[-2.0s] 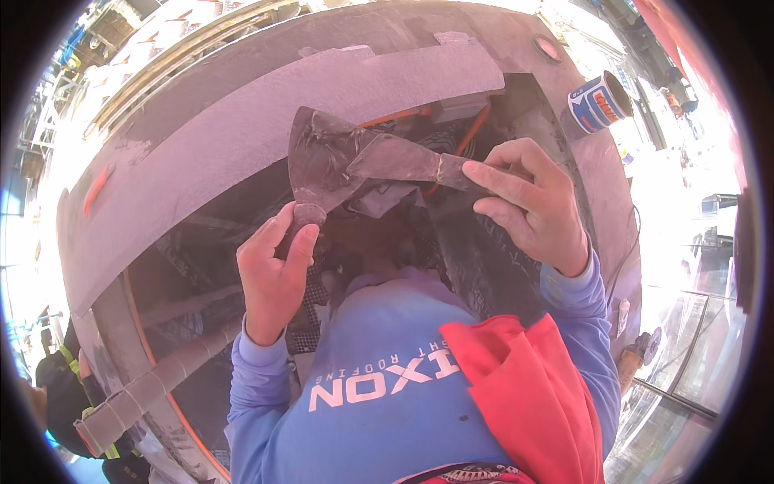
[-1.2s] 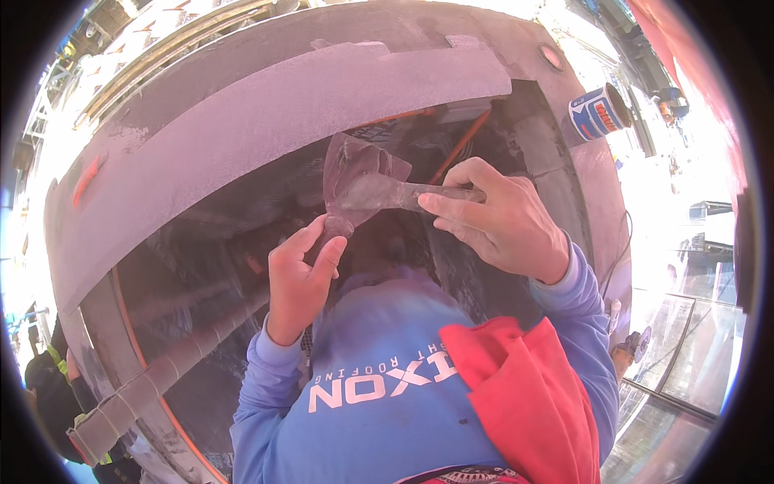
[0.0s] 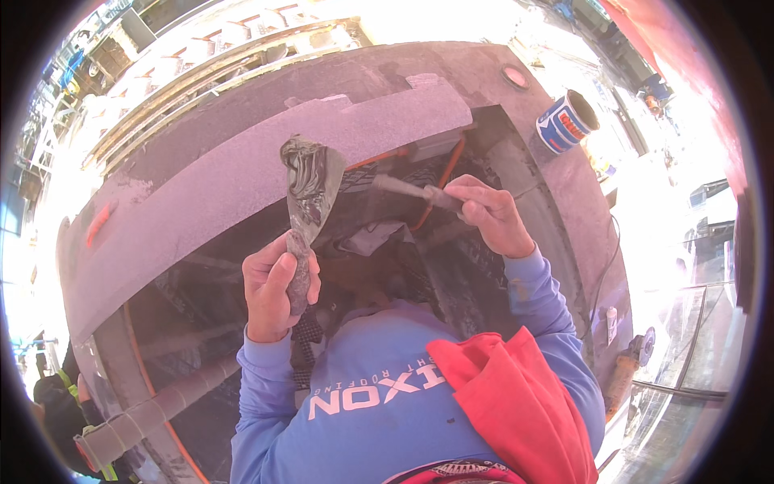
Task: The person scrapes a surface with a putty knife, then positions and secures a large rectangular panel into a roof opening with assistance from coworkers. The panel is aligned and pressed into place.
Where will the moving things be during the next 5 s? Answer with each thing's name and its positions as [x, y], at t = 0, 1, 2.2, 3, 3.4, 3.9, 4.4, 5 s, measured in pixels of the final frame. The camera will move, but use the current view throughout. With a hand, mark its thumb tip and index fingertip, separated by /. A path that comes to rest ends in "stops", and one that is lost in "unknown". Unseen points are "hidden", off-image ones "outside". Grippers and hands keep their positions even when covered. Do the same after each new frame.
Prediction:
wide putty knife: [305, 221] [355, 226] [341, 234] [281, 269] [280, 280] [285, 274] [294, 263] [296, 262]
narrow putty knife: [427, 194] [436, 215] [432, 216] [458, 144] [447, 143] [443, 147] [456, 159] [434, 155]
left hand: [292, 258]/[314, 234] [338, 248]/[362, 245] [320, 271]/[313, 240] [281, 296]/[276, 281] [281, 304]/[277, 291] [284, 299]/[282, 284] [292, 289]/[290, 275] [294, 288]/[292, 276]
right hand: [465, 202]/[443, 183] [451, 241]/[422, 226] [460, 235]/[445, 209] [447, 161]/[458, 145] [434, 158]/[447, 142] [431, 164]/[444, 148] [449, 174]/[459, 159] [432, 173]/[441, 155]

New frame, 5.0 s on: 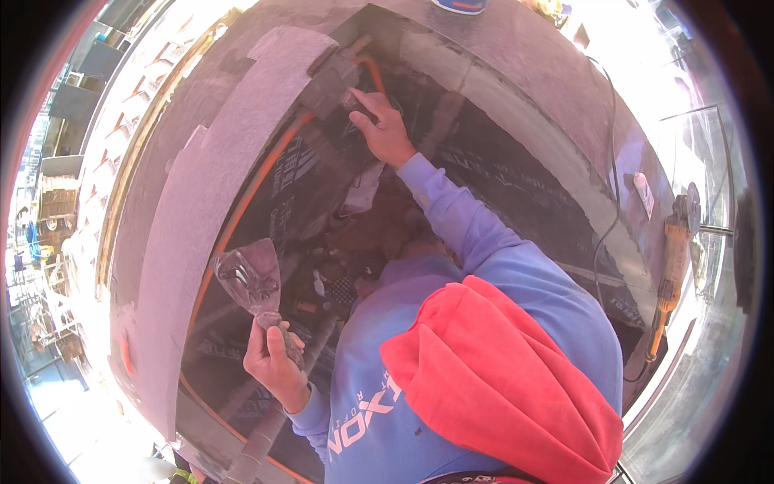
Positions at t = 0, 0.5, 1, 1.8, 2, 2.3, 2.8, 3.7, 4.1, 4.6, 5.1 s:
wide putty knife: [261, 299] [257, 298] [236, 299] [224, 353] [230, 362] [238, 367] [237, 360] [242, 357] [242, 355] [243, 351] [241, 345]
narrow putty knife: [343, 98] [350, 104] [271, 270] [308, 160] [302, 153] [300, 144] [295, 160] [304, 139] [303, 145] [293, 149] [312, 139]
left hand: [270, 325]/[268, 310] [268, 325]/[266, 308] [252, 328]/[234, 314] [236, 373]/[231, 358] [242, 380]/[236, 367] [250, 386]/[245, 374] [249, 378]/[245, 365] [254, 377]/[248, 364] [253, 375]/[246, 361] [255, 370]/[247, 356] [253, 366]/[247, 352]
right hand: [352, 117]/[351, 92] [356, 121]/[357, 95] [305, 273]/[273, 254] [327, 180]/[310, 160] [310, 177]/[307, 147] [304, 169]/[306, 139] [306, 184]/[301, 158] [320, 150]/[320, 122] [321, 163]/[312, 136] [309, 166]/[303, 143] [324, 159]/[321, 132]

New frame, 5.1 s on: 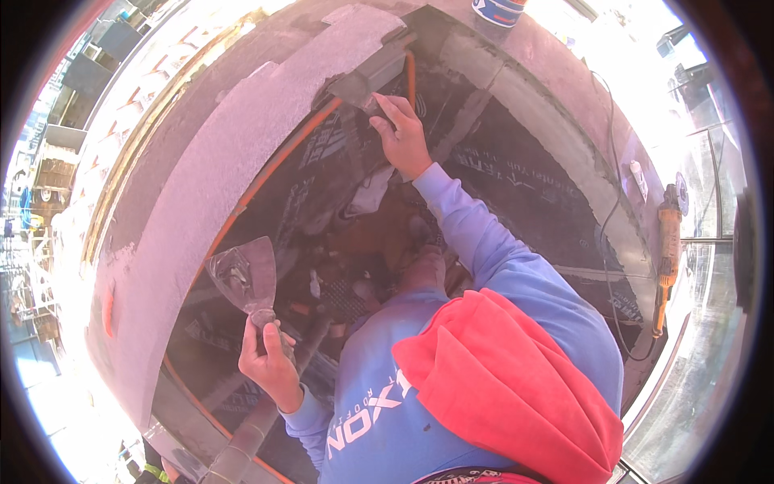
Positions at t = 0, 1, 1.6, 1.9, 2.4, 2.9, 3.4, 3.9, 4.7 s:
wide putty knife: [255, 298] [247, 301] [229, 330] [206, 360] [219, 362] [219, 349] [225, 328] [223, 337] [229, 424]
narrow putty knife: [365, 102] [337, 151] [263, 304] [276, 229] [276, 196] [280, 200] [247, 277] [265, 273] [207, 321]
left hand: [267, 323]/[260, 309] [259, 331]/[247, 318] [254, 352]/[226, 343] [230, 378]/[216, 371] [235, 383]/[229, 368] [234, 371]/[230, 356] [242, 357]/[221, 347] [243, 364]/[218, 357] [252, 434]/[246, 424]
right hand: [372, 122]/[375, 96] [354, 177]/[344, 147] [292, 306]/[266, 291] [302, 247]/[288, 219] [285, 216]/[281, 189] [292, 221]/[285, 195] [280, 278]/[246, 262] [291, 266]/[261, 256] [221, 331]/[207, 311]

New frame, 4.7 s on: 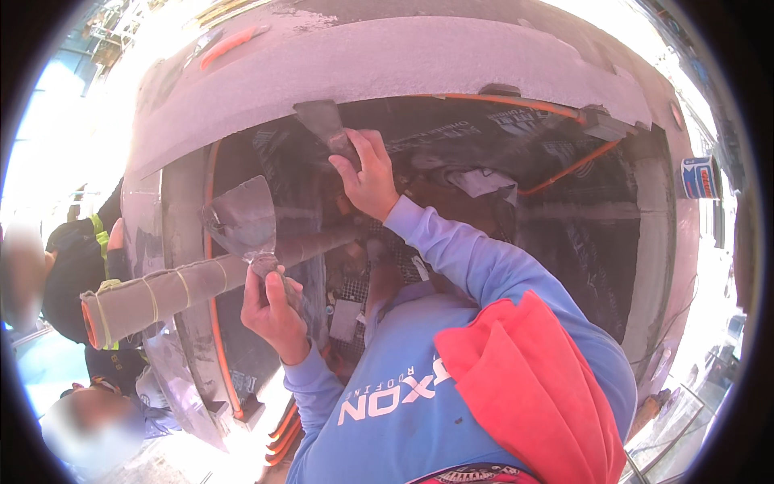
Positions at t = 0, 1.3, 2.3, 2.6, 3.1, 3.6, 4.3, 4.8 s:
wide putty knife: [253, 242] [291, 203] [235, 309] [235, 292] [245, 224] [260, 185] [233, 207] [266, 217]
narrow putty knife: [334, 137] [339, 169] [233, 149] [239, 150] [355, 172] [313, 236] [302, 261] [302, 207]
left hand: [270, 272]/[268, 257] [285, 246]/[269, 220] [244, 336]/[245, 323] [246, 318]/[238, 306] [256, 264]/[244, 248] [313, 228]/[289, 207] [299, 217]/[277, 219] [322, 226]/[299, 227]
right hand: [335, 158]/[347, 131] [372, 192]/[353, 153] [237, 165]/[242, 146] [243, 166]/[248, 147] [360, 194]/[359, 188] [337, 230]/[323, 258] [329, 253]/[316, 285] [330, 192]/[317, 236]

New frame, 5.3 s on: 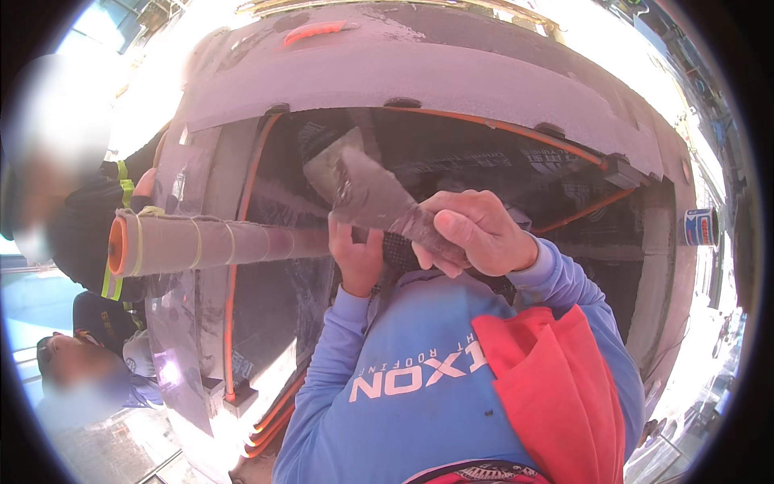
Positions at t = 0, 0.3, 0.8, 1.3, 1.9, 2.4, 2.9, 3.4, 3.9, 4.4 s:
wide putty knife: [329, 179] [319, 181] [310, 207] [439, 197] [398, 190] [397, 193] [373, 178] [372, 210] [302, 277] [309, 277]
narrow putty knife: [404, 214] [428, 168] [434, 160] [452, 127] [467, 130] [515, 191] [466, 186] [393, 174] [258, 144] [250, 139]
left hand: [376, 221]/[363, 207] [332, 224]/[324, 202] [315, 247]/[317, 236] [411, 223]/[425, 220] [378, 214]/[401, 214] [386, 221]/[400, 219] [381, 217]/[359, 198] [370, 249]/[352, 234] [317, 300]/[298, 296] [320, 299]/[299, 297]
right hand: [435, 216]/[409, 240] [461, 183]/[430, 150] [459, 161]/[438, 132] [466, 189]/[450, 151] [504, 144]/[462, 134] [535, 200]/[499, 220] [486, 200]/[466, 211] [416, 188]/[399, 187] [265, 164]/[271, 146] [256, 153]/[261, 137]

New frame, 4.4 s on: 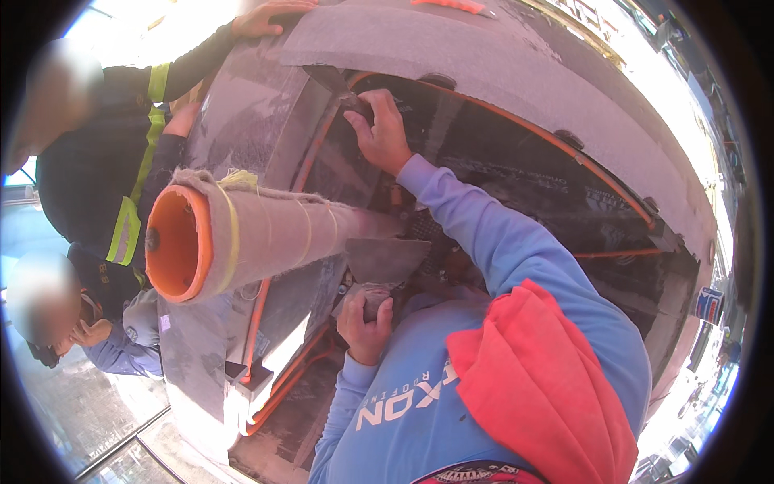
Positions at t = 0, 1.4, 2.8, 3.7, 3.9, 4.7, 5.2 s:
wide putty knife: [382, 273] [347, 152] [300, 68] [345, 164] [394, 237] [329, 331] [325, 306]
narrow putty knife: [346, 97] [684, 310] [665, 240] [677, 267] [632, 243] [346, 86] [370, 93]
left hand: [392, 300]/[367, 293] [397, 166]/[390, 172] [361, 61]/[339, 58] [399, 155]/[393, 159] [432, 230]/[428, 229] [361, 315]/[359, 311] [357, 297]/[355, 301]
right hand: [348, 115]/[361, 99] [669, 302]/[670, 293] [654, 217]/[660, 224] [673, 242]/[672, 245] [651, 231]/[651, 234] [342, 97]/[350, 97] [361, 109]/[370, 112]

